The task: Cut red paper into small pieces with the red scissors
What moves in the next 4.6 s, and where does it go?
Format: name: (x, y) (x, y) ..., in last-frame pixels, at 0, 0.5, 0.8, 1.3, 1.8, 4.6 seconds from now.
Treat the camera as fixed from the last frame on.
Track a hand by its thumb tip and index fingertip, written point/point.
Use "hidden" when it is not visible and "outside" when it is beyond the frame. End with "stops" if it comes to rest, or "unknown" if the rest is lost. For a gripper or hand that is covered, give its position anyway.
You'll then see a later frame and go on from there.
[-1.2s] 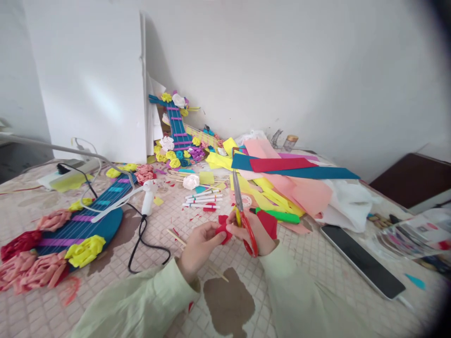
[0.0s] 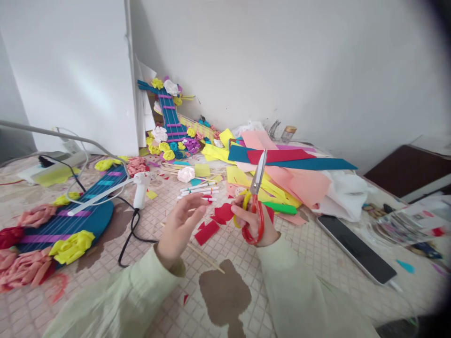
red and yellow scissors: (253, 194) (251, 196) (243, 198) (232, 206) (233, 204) (228, 208)
small folded red paper piece: (224, 213) (218, 215) (220, 216) (206, 215) (217, 188) (213, 182)
left hand: (208, 208)/(206, 199) (216, 213)/(211, 218) (221, 218)/(216, 219) (210, 209)/(207, 213) (220, 182)/(213, 188) (214, 174)/(213, 178)
right hand: (231, 207)/(235, 205) (233, 203)/(233, 207) (224, 213)/(231, 210) (223, 220)/(223, 222) (229, 217)/(224, 222) (225, 216)/(227, 228)

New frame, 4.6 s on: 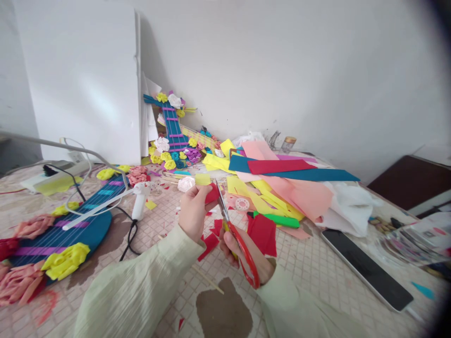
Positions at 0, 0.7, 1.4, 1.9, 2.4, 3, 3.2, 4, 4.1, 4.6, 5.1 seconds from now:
red and yellow scissors: (228, 222) (228, 221) (228, 221) (228, 222) (227, 222) (251, 212) (266, 210) (276, 208) (274, 207) (252, 209) (236, 217)
small folded red paper piece: (212, 194) (213, 194) (211, 195) (211, 195) (211, 194) (228, 204) (239, 217) (242, 209) (241, 211) (229, 196) (220, 191)
left hand: (214, 186)/(213, 190) (214, 186)/(212, 190) (213, 186)/(211, 189) (212, 187)/(211, 189) (212, 186)/(212, 188) (231, 198)/(230, 199) (243, 209)/(242, 210) (248, 209)/(245, 215) (247, 209)/(242, 217) (237, 196)/(235, 201) (226, 188)/(223, 192)
right hand: (224, 231)/(227, 243) (224, 229)/(229, 245) (225, 229)/(227, 248) (226, 228)/(227, 249) (226, 227)/(226, 250) (237, 213)/(236, 224) (241, 212)/(244, 219) (246, 211)/(254, 213) (247, 211)/(253, 212) (237, 224)/(238, 218) (222, 239)/(225, 231)

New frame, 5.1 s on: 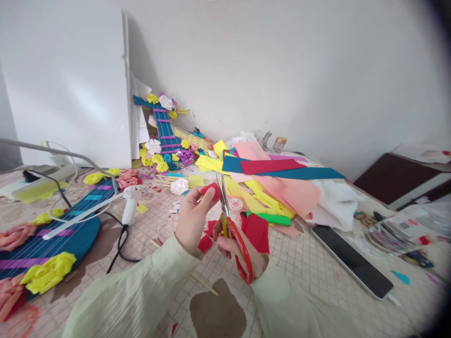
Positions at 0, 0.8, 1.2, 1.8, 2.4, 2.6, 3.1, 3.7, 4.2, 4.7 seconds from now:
right hand: (214, 240)/(218, 232) (210, 240)/(215, 235) (210, 240)/(216, 237) (213, 232)/(208, 225) (215, 233)/(209, 229) (215, 233)/(210, 230) (215, 234)/(210, 231) (217, 228)/(222, 248) (216, 227)/(224, 252) (219, 226)/(221, 247)

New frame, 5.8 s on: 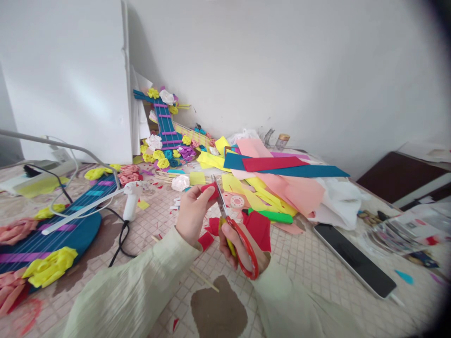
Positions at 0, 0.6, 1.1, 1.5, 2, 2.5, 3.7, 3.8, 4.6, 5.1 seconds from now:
red and yellow scissors: (225, 217) (226, 217) (225, 217) (226, 217) (225, 218) (224, 218) (256, 205) (259, 203) (231, 213) (229, 214)
small folded red paper piece: (210, 192) (211, 191) (210, 192) (210, 192) (210, 192) (210, 192) (236, 208) (237, 213) (213, 190) (211, 190)
left hand: (217, 187)/(214, 191) (218, 187)/(214, 190) (218, 187)/(213, 192) (217, 187)/(213, 191) (216, 187)/(213, 192) (216, 186)/(212, 192) (241, 208)/(237, 212) (245, 210)/(241, 215) (220, 184)/(216, 190) (218, 184)/(214, 190)

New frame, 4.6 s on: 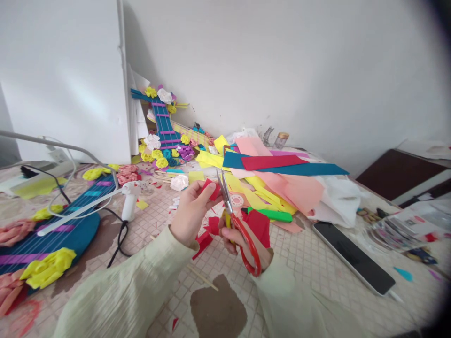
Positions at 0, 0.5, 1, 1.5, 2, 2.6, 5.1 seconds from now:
red and yellow scissors: (230, 212) (228, 214) (228, 215) (227, 215) (226, 215) (255, 198) (254, 199)
small folded red paper piece: (211, 190) (210, 189) (209, 189) (209, 189) (208, 188) (206, 192) (199, 209)
left hand: (219, 184)/(214, 189) (217, 183)/(213, 189) (216, 182)/(211, 189) (215, 182)/(211, 188) (214, 181)/(209, 186) (208, 192)/(209, 195) (222, 296)/(232, 272)
right hand: (219, 230)/(223, 231) (216, 230)/(224, 232) (215, 229)/(224, 233) (217, 226)/(226, 236) (216, 227)/(226, 238) (250, 198)/(244, 214) (244, 199)/(235, 204)

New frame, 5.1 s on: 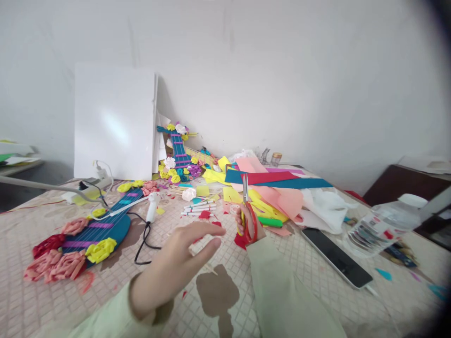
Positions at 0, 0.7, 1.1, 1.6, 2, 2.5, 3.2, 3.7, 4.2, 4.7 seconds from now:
red and yellow scissors: (247, 204) (247, 203) (237, 207) (232, 209) (231, 211) (231, 211) (230, 211) (230, 210) (231, 210) (228, 213)
rectangular red paper piece: hidden (200, 231) (215, 223) (214, 228) (214, 232) (210, 229) stops
left hand: (215, 243)/(223, 237) (193, 231)/(204, 219) (214, 223)/(214, 216) (214, 240)/(213, 221) (212, 233)/(212, 231) (209, 225)/(207, 231) (215, 232)/(211, 229) (212, 230)/(210, 227) (208, 229)/(208, 228) (203, 223)/(208, 225)
right hand: (239, 204)/(232, 208) (241, 203)/(238, 212) (224, 216)/(227, 218) (219, 220)/(225, 221) (218, 222)/(223, 222) (217, 224)/(223, 223) (217, 222)/(223, 225) (217, 225)/(223, 223) (226, 212)/(225, 226) (216, 227)/(224, 224)

